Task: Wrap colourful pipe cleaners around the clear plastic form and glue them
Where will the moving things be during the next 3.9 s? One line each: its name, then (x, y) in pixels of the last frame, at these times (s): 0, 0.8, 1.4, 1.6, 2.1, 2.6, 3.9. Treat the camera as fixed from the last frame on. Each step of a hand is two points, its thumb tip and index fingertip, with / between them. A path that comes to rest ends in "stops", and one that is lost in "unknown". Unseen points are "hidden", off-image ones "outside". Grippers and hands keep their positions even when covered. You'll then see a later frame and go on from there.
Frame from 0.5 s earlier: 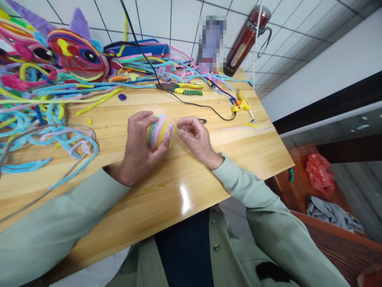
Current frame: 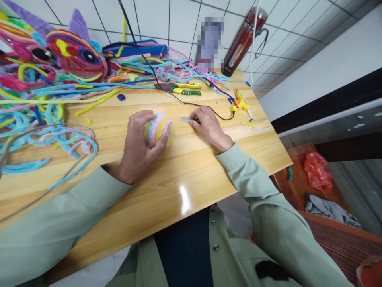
small black thread snips: (191, 120) (184, 129) (177, 136) (176, 136) (178, 137) stops
right hand: (190, 121)/(190, 119) (180, 132)/(181, 137) (173, 138)/(180, 144) (172, 138)/(180, 143) (171, 138)/(180, 144) (172, 138)/(180, 144) (174, 137)/(183, 142)

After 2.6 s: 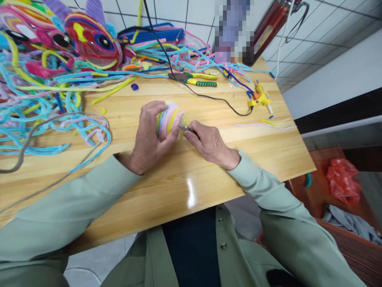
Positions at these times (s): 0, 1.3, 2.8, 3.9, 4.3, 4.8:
right hand: (183, 132)/(191, 138) (186, 131)/(194, 136) (183, 131)/(188, 137) (180, 133)/(182, 134) stops

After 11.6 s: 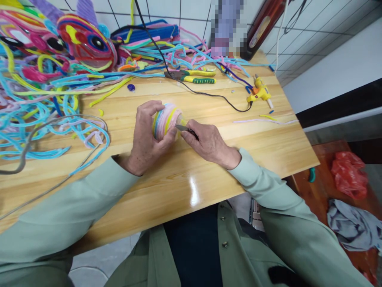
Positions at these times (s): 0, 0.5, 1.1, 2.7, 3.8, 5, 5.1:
clear plastic form wrapped in pastel pipe cleaners: (167, 122) (167, 123) (173, 125) (179, 128) (178, 128) stops
small black thread snips: (187, 130) (191, 125) (202, 111) stops
left hand: (178, 133)/(165, 108) (177, 132)/(166, 106) (169, 125)/(163, 107) unknown
right hand: (180, 132)/(187, 137) (183, 128)/(192, 132) (174, 151)/(183, 98) (168, 150)/(178, 99) (176, 156)/(184, 100) (172, 160)/(176, 105) (171, 160)/(175, 105)

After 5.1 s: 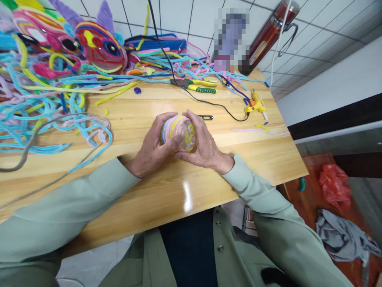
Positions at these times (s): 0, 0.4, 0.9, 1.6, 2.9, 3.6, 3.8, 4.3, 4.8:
clear plastic form wrapped in pastel pipe cleaners: (180, 133) (177, 134) (177, 132) (177, 134) (173, 128) (172, 129) (171, 129) (167, 127) (168, 128)
left hand: (182, 137)/(176, 116) (181, 135)/(175, 116) (182, 138)/(175, 115) (184, 142)/(178, 116) (177, 139)/(167, 104) (181, 141)/(166, 112) (181, 141)/(163, 112) (179, 136)/(154, 109) (179, 138)/(158, 111)
right hand: (172, 162)/(179, 111) (167, 164)/(172, 114) (171, 163)/(178, 110) (170, 159)/(177, 112) (176, 136)/(177, 115) (203, 130)/(200, 123) (197, 135)/(194, 125) (198, 133)/(195, 126) (198, 136)/(193, 133)

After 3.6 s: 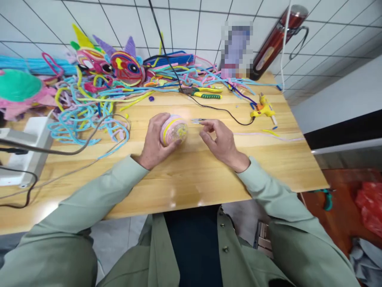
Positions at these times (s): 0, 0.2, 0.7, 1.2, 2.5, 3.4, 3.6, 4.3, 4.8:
yellow hot glue gun: (264, 110) (264, 110) (264, 110) (264, 110) (264, 110) (264, 110) (264, 110) (261, 107) (252, 108)
left hand: (181, 141)/(170, 116) (182, 141)/(168, 116) (180, 137)/(161, 113) (180, 139)/(164, 115) (183, 141)/(168, 117) (181, 140)/(167, 116) (180, 143)/(165, 116) (184, 138)/(172, 113) (186, 141)/(175, 117)
right hand: (200, 132)/(199, 125) (196, 136)/(195, 128) (198, 135)/(197, 129) (198, 138)/(195, 135) (201, 134)/(198, 131) (196, 137)/(193, 136) (197, 138)/(193, 138) (266, 104)/(260, 116) unknown

